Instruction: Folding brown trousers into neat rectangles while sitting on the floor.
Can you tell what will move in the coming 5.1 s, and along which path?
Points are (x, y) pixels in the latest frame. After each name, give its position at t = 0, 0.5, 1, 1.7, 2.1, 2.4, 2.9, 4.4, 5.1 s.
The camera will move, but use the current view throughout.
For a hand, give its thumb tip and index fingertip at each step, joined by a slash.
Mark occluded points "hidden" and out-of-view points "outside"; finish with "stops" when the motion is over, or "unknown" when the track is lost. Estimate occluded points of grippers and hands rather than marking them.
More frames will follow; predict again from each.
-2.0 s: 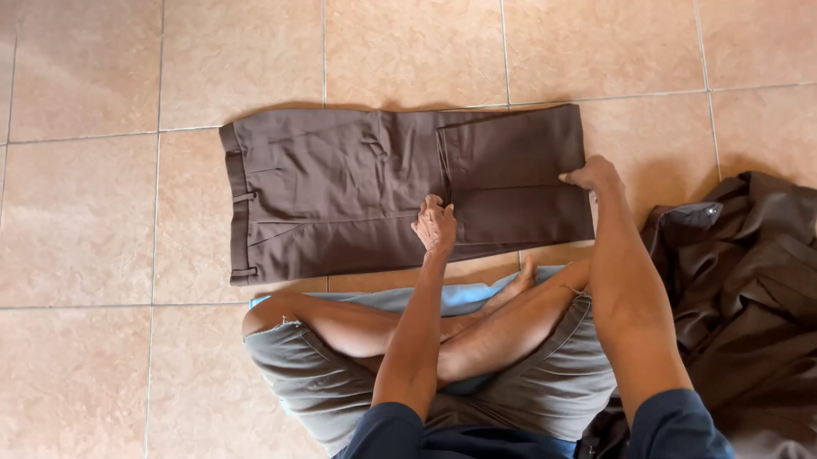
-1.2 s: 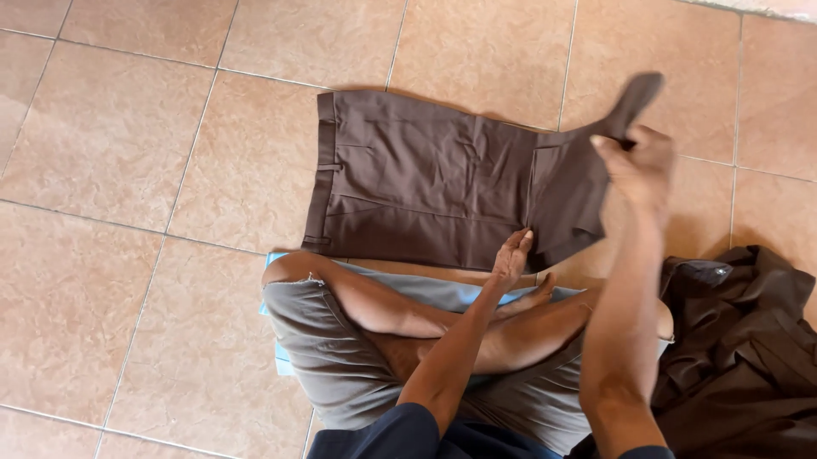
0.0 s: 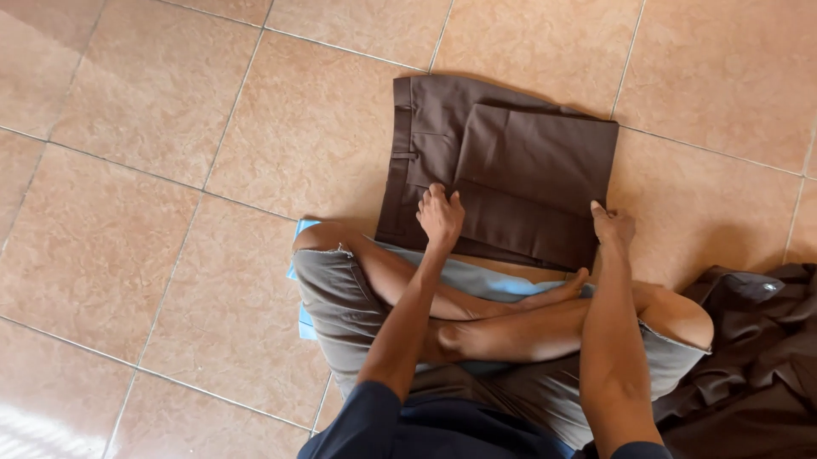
brown trousers: (498, 172) (491, 168) (486, 175) (504, 124) (498, 129) (473, 162) (495, 166) (515, 170) (488, 163)
left hand: (455, 195)/(445, 192) (427, 185)/(417, 182) (408, 193)/(385, 193) (513, 175)/(523, 161) (530, 217)/(534, 215) (495, 274)/(498, 240) (446, 218)/(427, 210) (401, 146)/(398, 143) (403, 177)/(395, 175)
right hand: (594, 204)/(609, 212) (580, 198)/(594, 207) (533, 204)/(556, 182) (491, 156)/(503, 148) (553, 189)/(534, 189) (520, 195)/(541, 203) (590, 205)/(588, 204) (456, 283)/(456, 256) (518, 231)/(517, 223)

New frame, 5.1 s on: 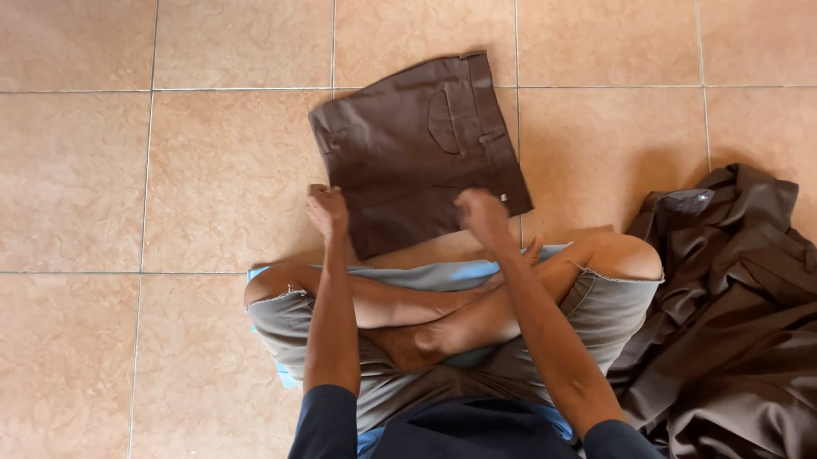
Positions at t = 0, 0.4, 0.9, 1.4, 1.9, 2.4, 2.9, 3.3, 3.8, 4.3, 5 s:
brown trousers: (415, 153) (417, 149) (427, 168) (421, 163) (423, 175) (426, 166) (429, 170) (425, 163) (353, 140) (122, 201) (44, 414)
left hand: (337, 189)/(328, 190) (382, 208)/(351, 190) (354, 201)/(332, 193) (342, 201)/(334, 201) (351, 188)/(337, 191) (357, 188)/(336, 182) (354, 185)/(337, 181) (343, 180)/(336, 173) (257, 172)/(256, 168) outside/(0, 319) outside
right hand: (461, 209)/(458, 202) (509, 169)/(517, 167) (497, 179)/(517, 173) (497, 172)/(516, 170) (496, 168)/(519, 166) (491, 163)/(516, 157) (494, 162)/(507, 166) (490, 148)/(494, 148) (423, 96)/(425, 91) (190, 114)/(189, 111) (47, 317)/(49, 310)

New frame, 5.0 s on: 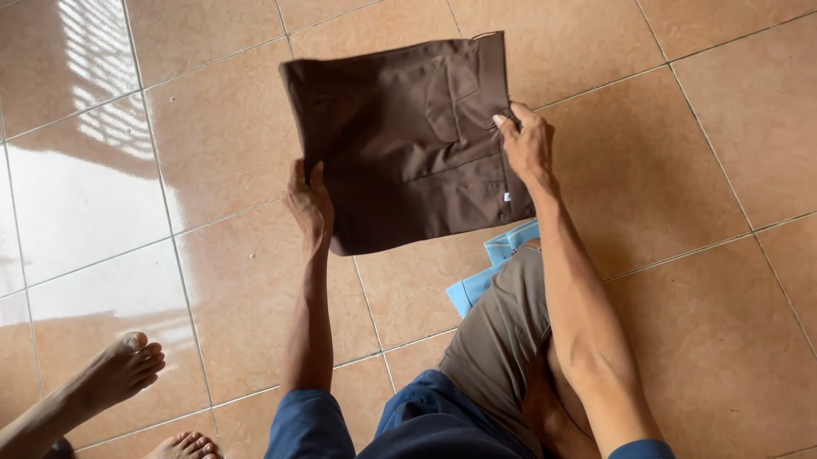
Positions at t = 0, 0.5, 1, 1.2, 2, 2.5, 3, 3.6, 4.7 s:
brown trousers: (406, 143) (409, 165) stops
left hand: (320, 163)/(319, 170) (386, 180)/(350, 168) (575, 140)/(555, 109) (695, 196)/(691, 158) outside outside outside outside outside
right hand: (501, 117)/(501, 112) (533, 144)/(549, 120) (694, 203)/(732, 198) (785, 307)/outside outside outside outside outside outside

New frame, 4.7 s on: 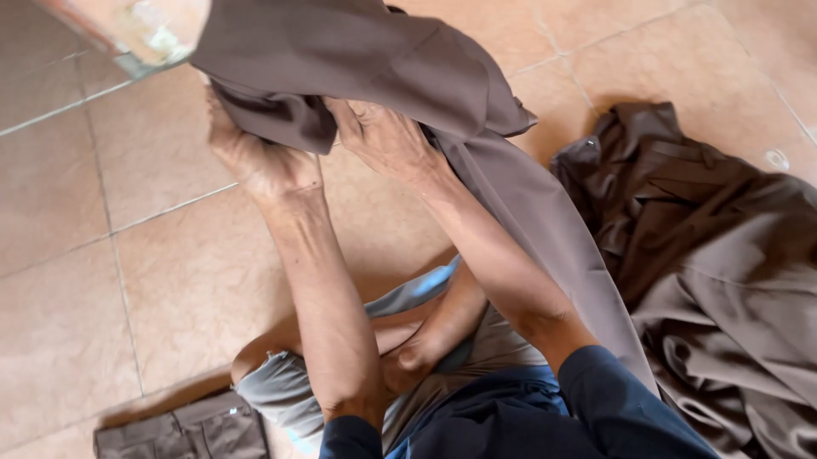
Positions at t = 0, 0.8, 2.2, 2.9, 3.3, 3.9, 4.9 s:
brown trousers: (402, 89) (372, 200) (381, 186) (332, 188) (319, 187) (325, 199) (333, 213)
left hand: (222, 93)/(225, 73) (338, 248)/(288, 250) (440, 285)/(432, 268) (373, 275)/(369, 255) (287, 242)/(268, 230) (374, 253)/(334, 204) (276, 250)/(291, 255)
right hand: (332, 94)/(329, 94) (446, 254)/(440, 202) (414, 192)/(413, 158) (395, 178)/(416, 167) (387, 193)/(402, 171) (419, 213)/(411, 193) (436, 268)/(449, 246)

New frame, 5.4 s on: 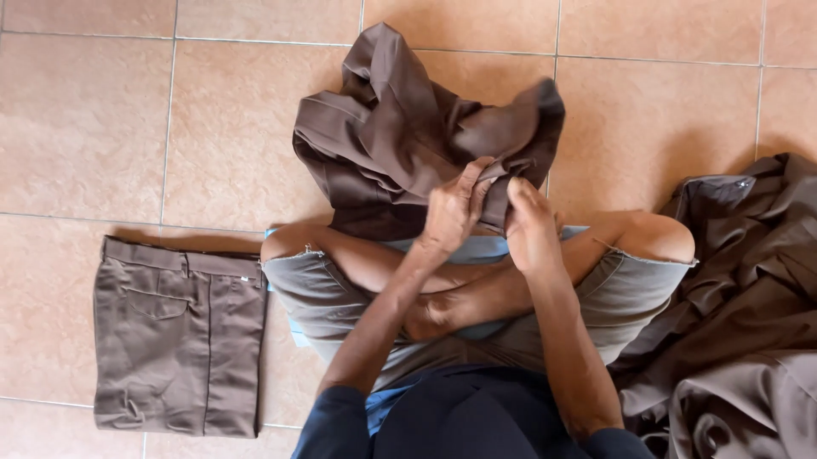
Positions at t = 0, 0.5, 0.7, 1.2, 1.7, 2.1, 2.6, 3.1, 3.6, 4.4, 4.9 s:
brown trousers: (419, 143) (426, 139) (409, 139) (402, 142) (423, 151) (408, 71) (439, 105) (489, 112) (504, 85) (472, 119) (465, 131)
left hand: (488, 182)/(492, 164) (478, 183)/(484, 163) (464, 179)/(485, 173) (470, 173)/(469, 155) (553, 204)/(551, 192) (254, 104)/(250, 91) (313, 166)/(302, 176) (347, 70)/(324, 78) (255, 126)/(245, 131) (251, 158)/(233, 166) (259, 165)/(242, 187)
right hand: (512, 188)/(508, 180) (498, 213)/(503, 196) (496, 203)/(505, 186) (514, 187)/(513, 162) (349, 220)/(347, 172) (598, 155)/(618, 141) (545, 125)/(562, 94) (410, 197)/(440, 153) (512, 178)/(536, 150) (596, 163)/(604, 161) (544, 187)/(545, 184)

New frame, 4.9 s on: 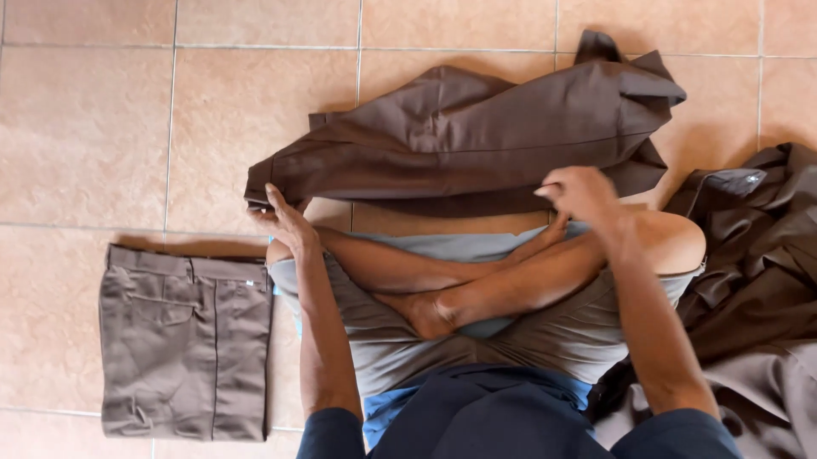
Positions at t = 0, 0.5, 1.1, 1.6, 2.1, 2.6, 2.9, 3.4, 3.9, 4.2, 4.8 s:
left hand: (266, 180)/(248, 202) (267, 177)/(249, 195) (266, 180)/(248, 192) (268, 179)/(257, 187) (273, 177)/(263, 184) (272, 185)/(257, 197) (268, 179)/(253, 192) (270, 182)/(255, 194) (269, 183)/(255, 197) (260, 180)/(249, 196) (461, 158)/(469, 142)
right hand: (553, 195)/(554, 192) (497, 194)/(499, 198) (490, 182)/(489, 184) (411, 210)/(410, 211) (468, 169)/(468, 170) (508, 154)/(509, 158) (511, 164)/(507, 165) (517, 186)/(514, 180) (518, 225)/(510, 210) (528, 190)/(530, 187) (488, 155)/(481, 148)

